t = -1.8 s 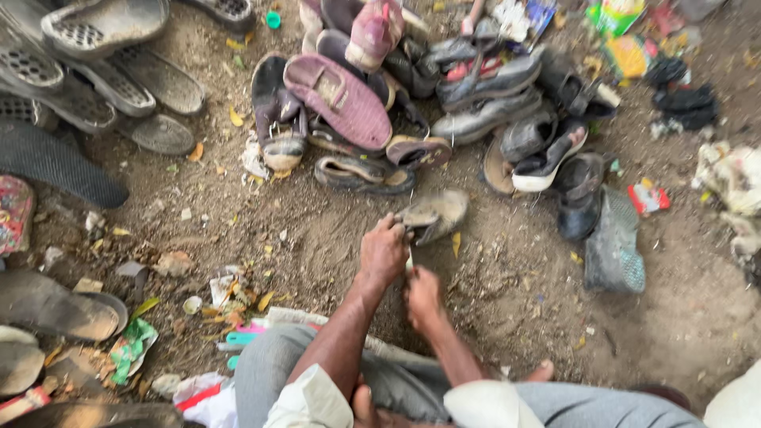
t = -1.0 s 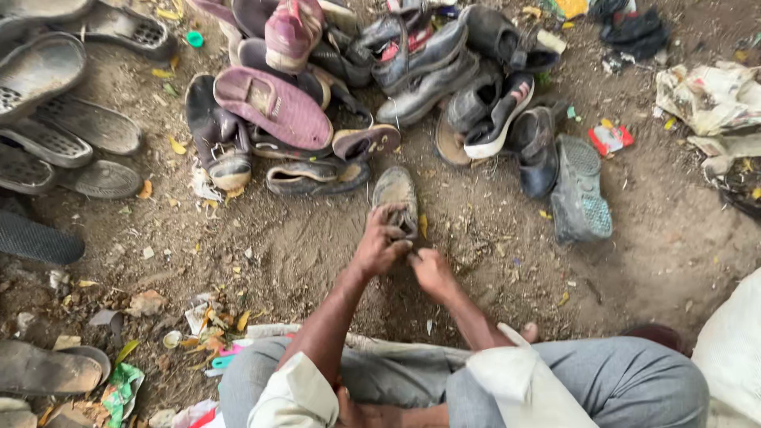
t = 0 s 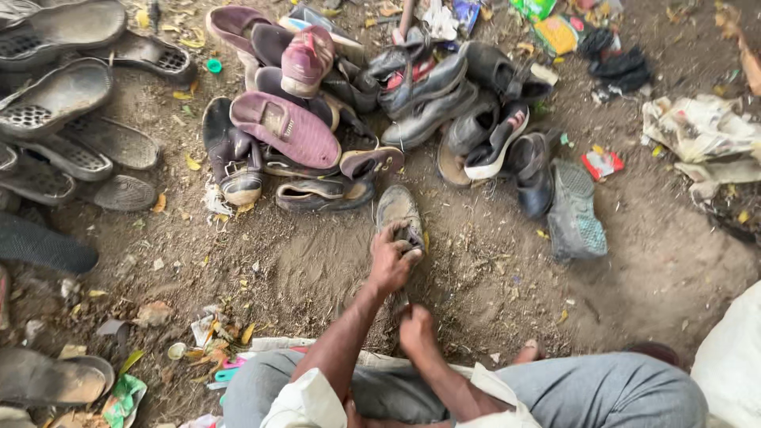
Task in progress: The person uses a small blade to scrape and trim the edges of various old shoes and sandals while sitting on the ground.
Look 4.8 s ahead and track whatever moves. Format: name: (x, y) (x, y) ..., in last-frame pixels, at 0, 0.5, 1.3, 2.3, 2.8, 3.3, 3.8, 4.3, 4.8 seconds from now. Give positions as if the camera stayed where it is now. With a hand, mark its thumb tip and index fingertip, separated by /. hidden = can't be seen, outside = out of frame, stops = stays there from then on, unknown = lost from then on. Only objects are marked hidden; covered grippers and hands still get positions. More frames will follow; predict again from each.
small knife with red handle: (404, 302) (427, 284) (434, 279) (432, 284) (428, 284) (418, 315) (416, 311) (410, 268) (410, 272)
dusty grey shoe: (400, 221) (377, 238) (376, 257) (389, 270) (390, 264) (391, 267) (386, 272) (376, 257) (380, 262)
left hand: (422, 253)/(417, 244) (414, 279)/(409, 277) (429, 270)/(428, 261) (428, 257)/(421, 255) (431, 255)/(423, 251) (424, 248)/(422, 242) (416, 244)/(407, 254) (399, 239)/(372, 235) (400, 241)/(379, 240)
right hand: (409, 291)/(404, 290) (433, 294)/(429, 302) (435, 287)/(436, 299) (428, 283)/(429, 294) (426, 300)/(429, 307) (418, 317)/(422, 326) (417, 323)/(421, 337) (423, 278)/(425, 288) (413, 273)/(419, 287)

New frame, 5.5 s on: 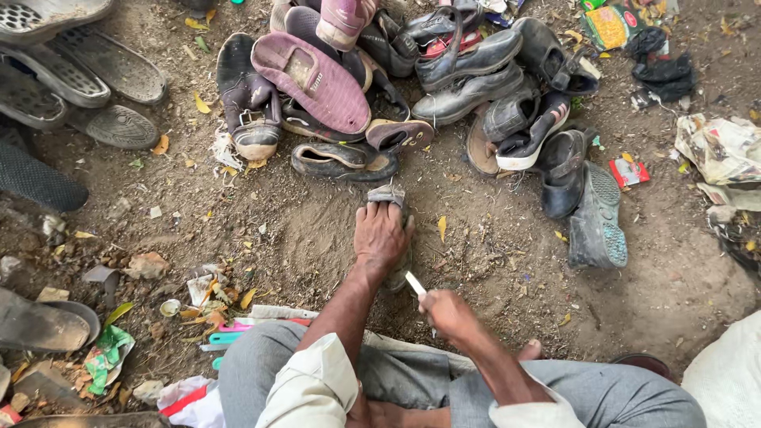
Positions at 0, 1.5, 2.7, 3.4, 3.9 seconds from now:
small knife with red handle: (416, 287) (421, 275) (408, 274) (397, 275) (393, 284)
dusty grey shoe: (390, 235) (382, 245) (369, 238) (382, 249) (381, 248)
left hand: (414, 216)/(395, 213) (380, 221)/(357, 226) (411, 262)/(405, 219) (398, 227)/(380, 218) (398, 226)/(382, 214)
right hand: (423, 295)/(422, 312) (417, 276)/(425, 283) (413, 282)/(413, 298) (406, 274)/(406, 282) (398, 293)/(399, 300)

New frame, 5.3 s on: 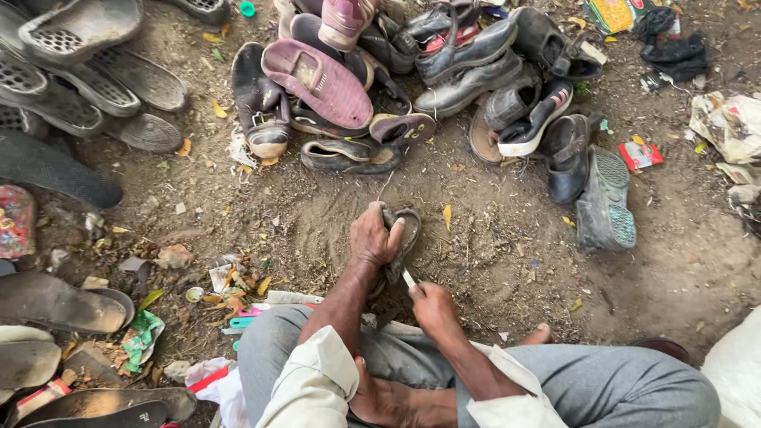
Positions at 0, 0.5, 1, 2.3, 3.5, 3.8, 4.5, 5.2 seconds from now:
small knife with red handle: (410, 282) (402, 295) (398, 291) (433, 250) (433, 258) (429, 254) (426, 250) (432, 250)
dusty grey shoe: (395, 245) (392, 252) (394, 247) (366, 259) (371, 247) (373, 253) (293, 210) hidden
left hand: (403, 221)/(387, 209) (405, 221)/(390, 219) (399, 217)/(389, 220) (412, 266)/(391, 193) (411, 229)/(403, 221) (402, 229)/(412, 207) (301, 197)/(305, 190) (352, 280)/(332, 269)
right hand: (412, 286)/(413, 295) (402, 296)/(401, 306) (396, 296)/(399, 310) (440, 264)/(437, 270) (442, 266)/(443, 262) (441, 269)/(442, 258) (437, 268)/(437, 274) (441, 266)/(440, 265)

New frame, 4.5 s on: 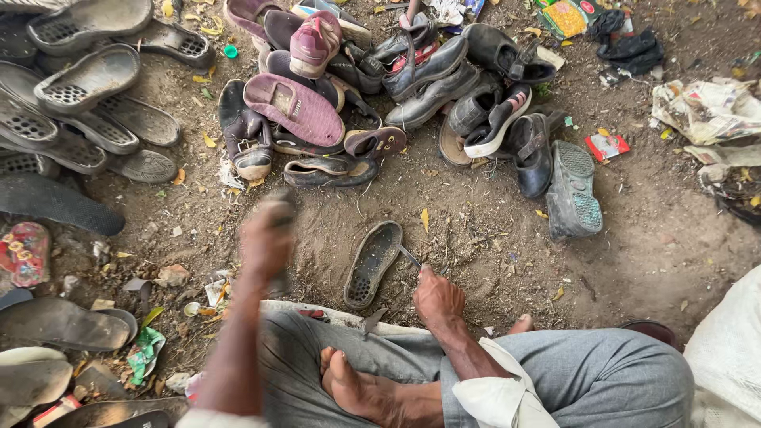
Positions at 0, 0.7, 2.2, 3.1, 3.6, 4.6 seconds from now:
small knife with red handle: (413, 259) (417, 258) (559, 132) (432, 195) (445, 257) hidden
black strap shoe: (531, 155) (531, 155) (532, 140) (419, 218) (412, 223) (410, 227)
left hand: (286, 214)/(290, 207) (342, 291)/(324, 283) (375, 225)/(371, 226) (382, 243)/(392, 217) (400, 245)/(395, 223) (414, 248)/(411, 247)
right hand: (424, 275)/(426, 282) (426, 272)/(426, 272) (542, 155)/(558, 145) (439, 220)/(442, 211) (447, 275)/(449, 272) (430, 247)/(435, 256)

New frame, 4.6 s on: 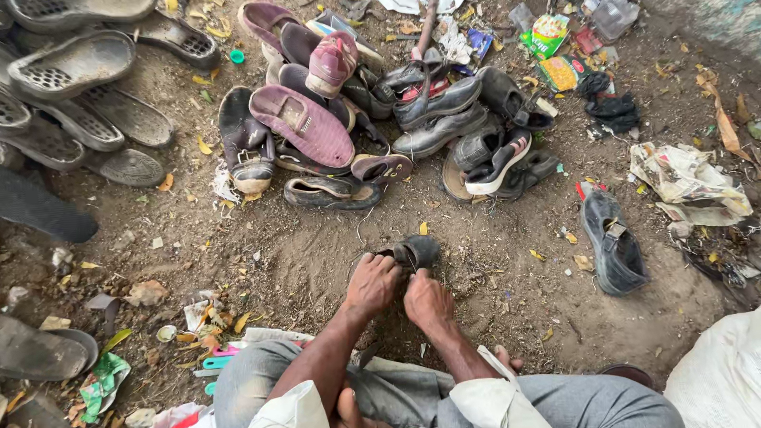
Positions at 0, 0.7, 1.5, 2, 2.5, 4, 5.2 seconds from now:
small knife with red handle: hidden (432, 281) (419, 267) (415, 271) (414, 271) (399, 285) (389, 291)
black strap shoe: (404, 257) (401, 240) (399, 242) (404, 246) (406, 246) (409, 249) (396, 243)
left hand: (401, 275)/(398, 274) (401, 256)/(393, 254) (403, 265)/(395, 264) (404, 266)/(396, 265) (407, 265)/(399, 262) (403, 260)/(403, 257) (397, 256)/(397, 251)
right hand: (414, 273)/(418, 282) (437, 298)/(438, 305) (420, 282)/(424, 290) (414, 274)/(413, 288) (416, 273)/(417, 283) (400, 300)/(393, 301) (392, 292)/(385, 296)

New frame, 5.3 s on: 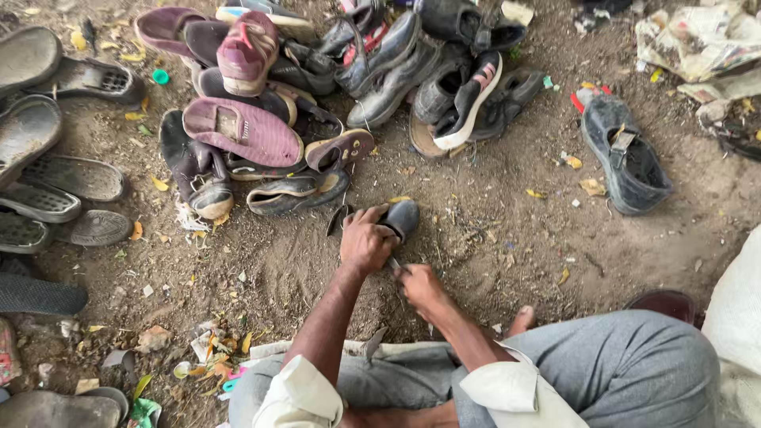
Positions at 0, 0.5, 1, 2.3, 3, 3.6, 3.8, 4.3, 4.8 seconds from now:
small knife with red handle: (396, 266) (394, 279) (391, 288) (387, 290) (405, 272) (397, 276) (398, 281) (409, 274) (403, 268)
black strap shoe: (388, 226) (389, 231) (385, 231) (362, 232) (367, 227) (364, 227) (365, 224) (350, 260) (350, 260)
left hand: (393, 243)/(392, 240) (395, 239)/(391, 237) (384, 233)/(379, 234) (379, 245)/(366, 245) (402, 264)/(395, 260) (407, 256)/(401, 255) (409, 252)/(403, 250) (398, 247)/(390, 252) (396, 242)/(394, 237)
right hand: (402, 275)/(395, 281) (396, 291)/(391, 288) (393, 293)/(390, 297) (394, 305)/(392, 307) (401, 274)/(398, 281) (396, 286)/(389, 291) (396, 294)/(391, 300) (415, 280)/(418, 285) (400, 271)/(402, 279)

